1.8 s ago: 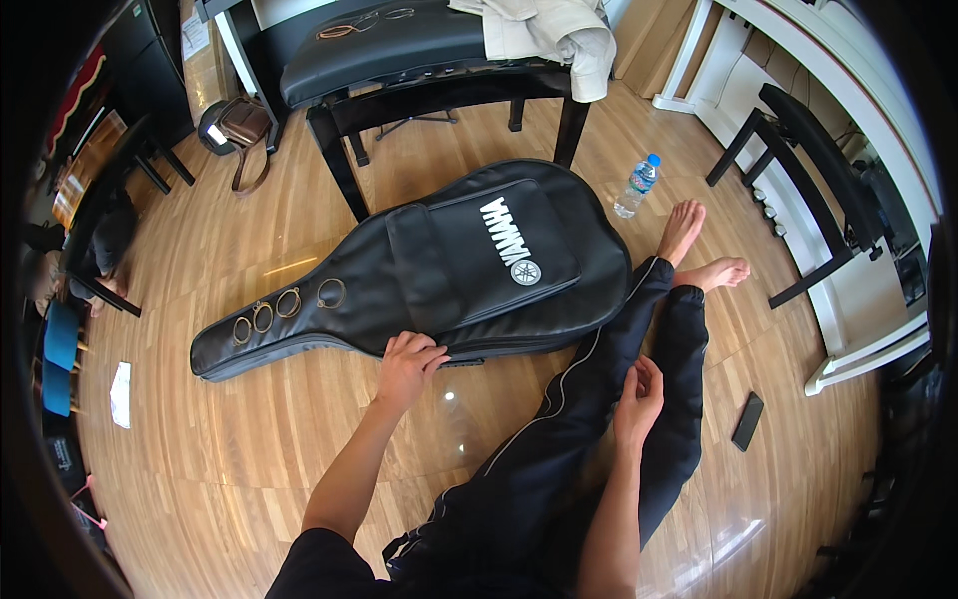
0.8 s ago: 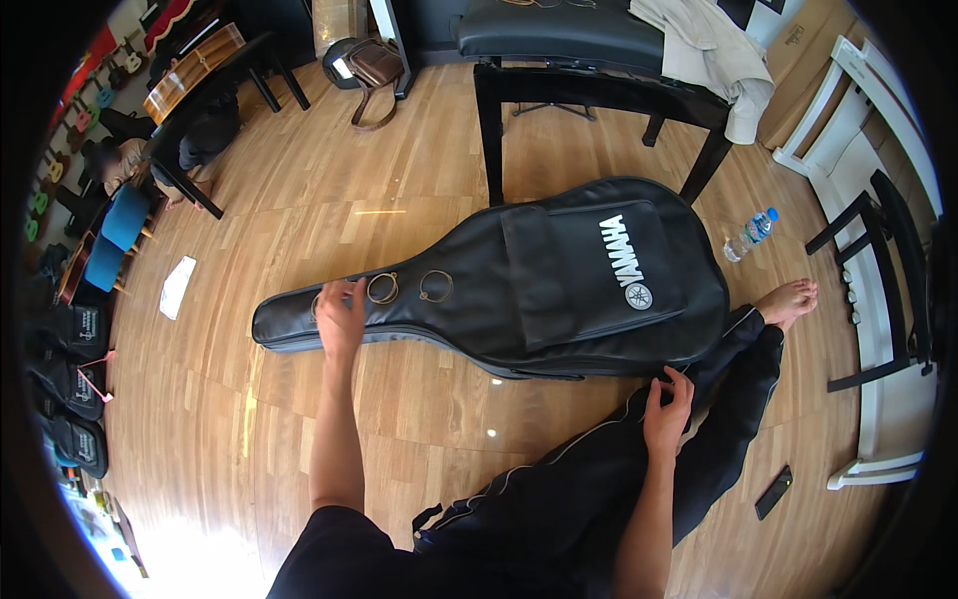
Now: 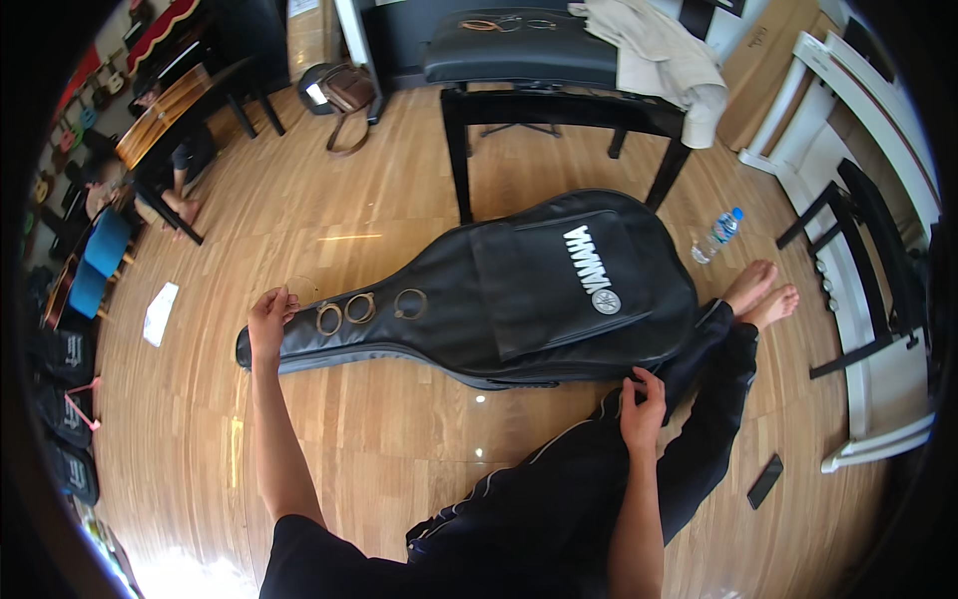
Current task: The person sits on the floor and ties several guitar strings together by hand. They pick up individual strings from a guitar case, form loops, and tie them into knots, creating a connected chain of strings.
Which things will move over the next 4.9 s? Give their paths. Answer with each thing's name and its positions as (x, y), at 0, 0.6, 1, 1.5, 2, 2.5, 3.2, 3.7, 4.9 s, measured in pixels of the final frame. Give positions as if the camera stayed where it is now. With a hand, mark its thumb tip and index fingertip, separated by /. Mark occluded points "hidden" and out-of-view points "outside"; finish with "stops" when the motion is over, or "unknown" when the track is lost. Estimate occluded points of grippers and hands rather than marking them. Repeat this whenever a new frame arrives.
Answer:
thin bronze guitar string: (287, 310) (629, 314) (611, 301) (603, 307) (563, 287) (551, 302) (556, 306) (555, 311) (560, 314)
left hand: (286, 290)/(292, 292) (613, 303)/(612, 302) (574, 296)/(574, 296) (573, 300)/(575, 296) (522, 291)/(524, 290) (522, 303)/(523, 302) (529, 309)/(530, 310) (533, 313)/(533, 317) (533, 325)/(534, 317)
right hand: (629, 383)/(637, 370) (641, 316)/(629, 313) (613, 308)/(599, 308) (607, 318)/(599, 314) (558, 301)/(551, 296) (557, 316)/(550, 309) (554, 318)/(549, 313) (547, 322)/(542, 320) (552, 319)/(556, 307)

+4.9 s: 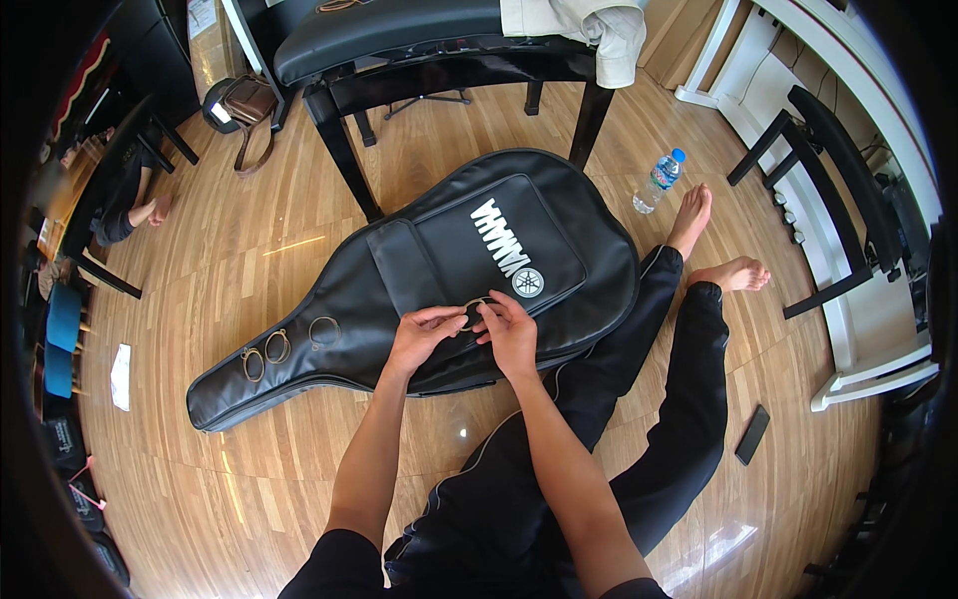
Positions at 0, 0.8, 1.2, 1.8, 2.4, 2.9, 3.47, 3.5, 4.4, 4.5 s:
thin bronze guitar string: (476, 313) (469, 310) (469, 316) (464, 328) (465, 335) (468, 336) (470, 335) (475, 333) (478, 316) (477, 314)
left hand: (460, 320)/(462, 310) (455, 311)/(459, 302) (451, 308)/(457, 305) (450, 302)/(456, 308) (456, 308)/(455, 312) (460, 310)/(458, 314) (442, 299)/(445, 297) (438, 298)/(442, 295) (466, 334)/(473, 318) (473, 337)/(483, 326)
right hand: (482, 309)/(486, 294) (494, 311)/(483, 302) (494, 310)/(484, 303) (480, 318)/(475, 310) (472, 323)/(469, 318) (477, 316)/(473, 324) (483, 312)/(479, 316) stops

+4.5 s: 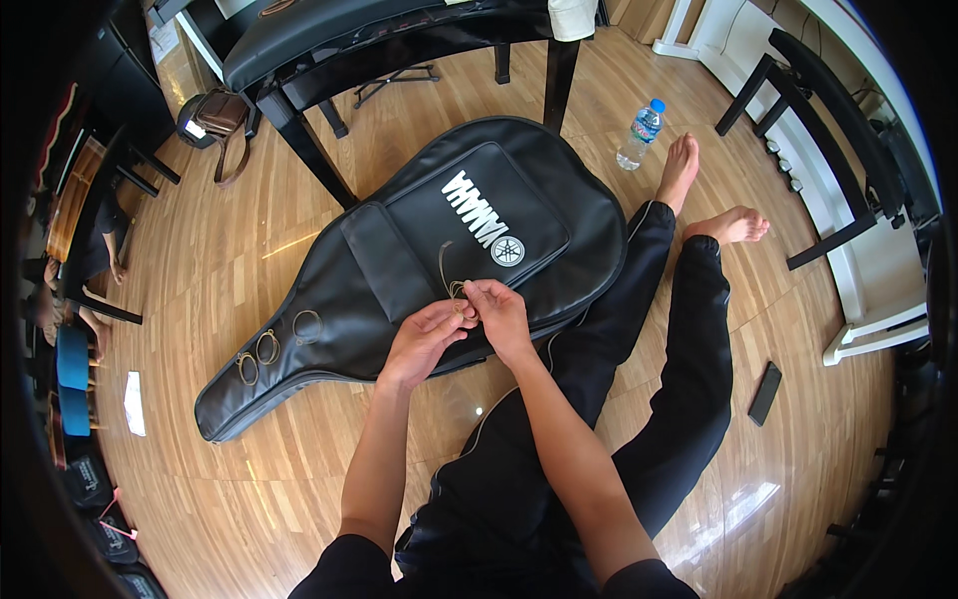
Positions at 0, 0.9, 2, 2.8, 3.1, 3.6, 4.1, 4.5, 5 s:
thin bronze guitar string: (458, 291) (457, 291) (471, 272) (489, 267) (501, 284) (490, 286) (485, 285) (489, 301) (469, 312)
left hand: (454, 315)/(465, 303) (438, 306)/(445, 299) (407, 303)/(416, 291) (405, 311)/(422, 297) (398, 316)/(408, 303) (415, 315)/(418, 306) (461, 323)/(463, 310) (443, 325)/(445, 313) (473, 317)/(462, 304)
right hand: (469, 284)/(464, 290) (475, 282)/(470, 282) (503, 283)/(491, 275) (538, 275)/(558, 254) (540, 281)/(550, 269) (539, 270)/(532, 269) (522, 275)/(514, 270) (538, 276)/(530, 278) (487, 315)/(479, 307)

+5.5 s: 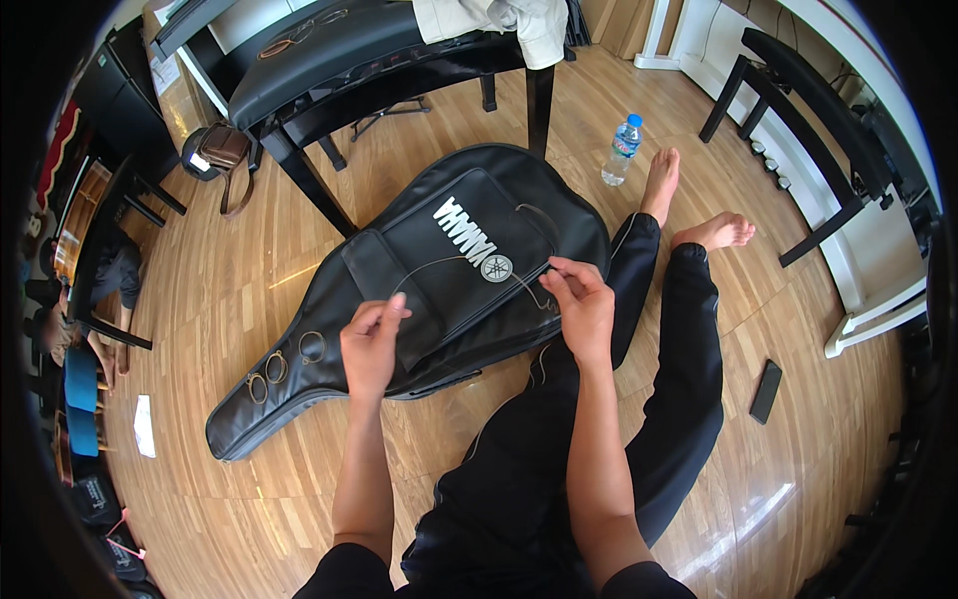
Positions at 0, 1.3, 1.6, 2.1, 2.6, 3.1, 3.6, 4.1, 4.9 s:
thin bronze guitar string: (467, 262) (447, 283) (441, 276) (484, 239) (427, 312) (483, 233) (484, 229) (524, 201) (474, 197)
left hand: (399, 298)/(404, 309) (353, 280)/(380, 267) (363, 283)/(382, 276) (387, 300)/(393, 273) (482, 309)/(485, 301) (476, 307)/(475, 300) (474, 311)/(476, 306) (432, 306)/(439, 298) (381, 211)/(387, 210)
right hand: (553, 275)/(550, 264) (521, 297)/(506, 295) (530, 308)/(511, 304) (527, 299)/(515, 289) (495, 316)/(483, 311) (494, 314)/(483, 313) (489, 321)/(486, 314) (527, 296)/(522, 291) (573, 264)/(570, 262)

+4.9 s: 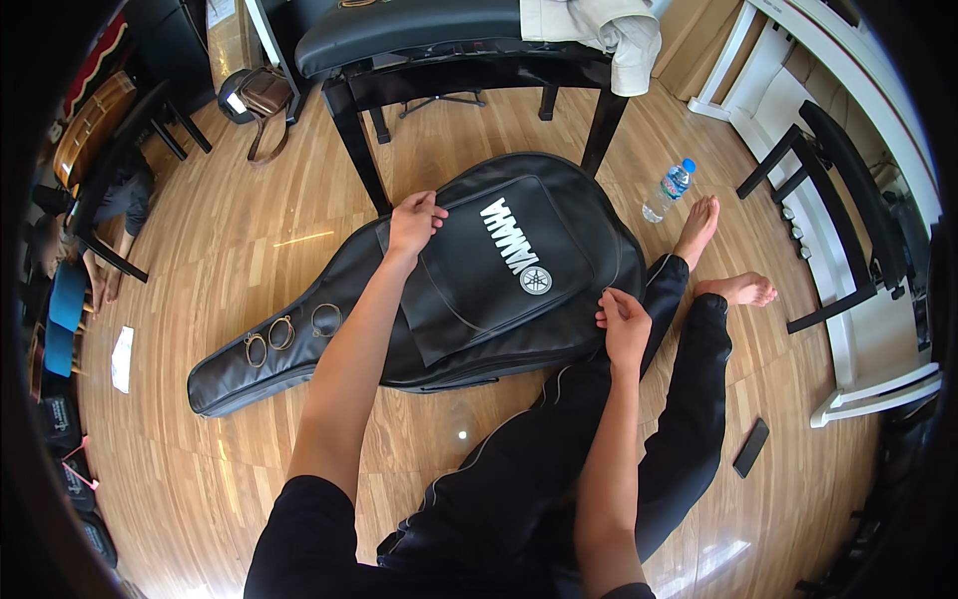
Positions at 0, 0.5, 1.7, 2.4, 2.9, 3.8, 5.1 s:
thin bronze guitar string: (516, 202) (519, 206) (527, 185) stops
bronze guitar string: (256, 350) (256, 350) (256, 350) (260, 344) (307, 339) (538, 330) (533, 337)
left hand: (428, 196)/(433, 196) (433, 219)/(426, 210) (312, 319)/(298, 308) (273, 348)/(263, 339) (298, 326)/(305, 323) (505, 313)/(515, 303) (523, 331)/(521, 320)
right hand: (609, 293)/(606, 289) (622, 281)/(618, 275) (632, 300)/(635, 291) (633, 301)/(634, 292) (618, 296)/(617, 288) (549, 330)/(545, 300) (540, 331)/(536, 309)

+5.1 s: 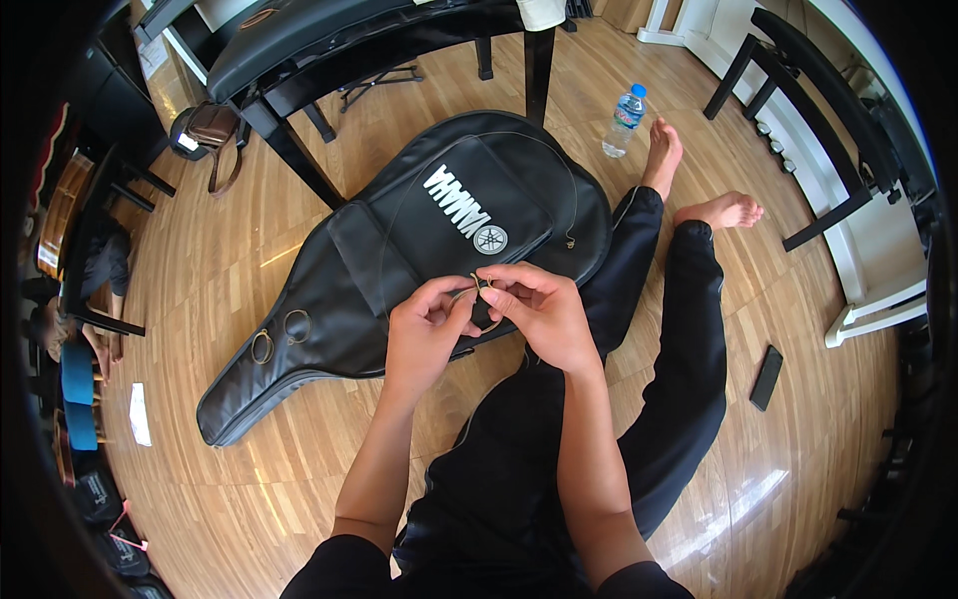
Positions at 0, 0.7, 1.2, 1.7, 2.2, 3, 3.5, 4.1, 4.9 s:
bronze guitar string: (474, 301) (493, 287) (494, 288) (482, 289) (482, 296) (476, 298) (469, 308) stops
left hand: (474, 297)/(472, 285) (426, 297)/(468, 289) (416, 316)/(445, 301) (442, 301)/(450, 281) (463, 297)/(444, 284) (450, 278)/(467, 264) (446, 272)/(464, 268) (464, 283)/(468, 287) (458, 273)/(465, 288)
right hand: (488, 294)/(481, 271) (514, 263)/(510, 249) (506, 265)/(501, 250) (500, 269)/(495, 252) (501, 273)/(499, 253) (497, 280)/(494, 257) (504, 287)/(494, 271) (497, 295)/(490, 293) (487, 304)/(482, 293)

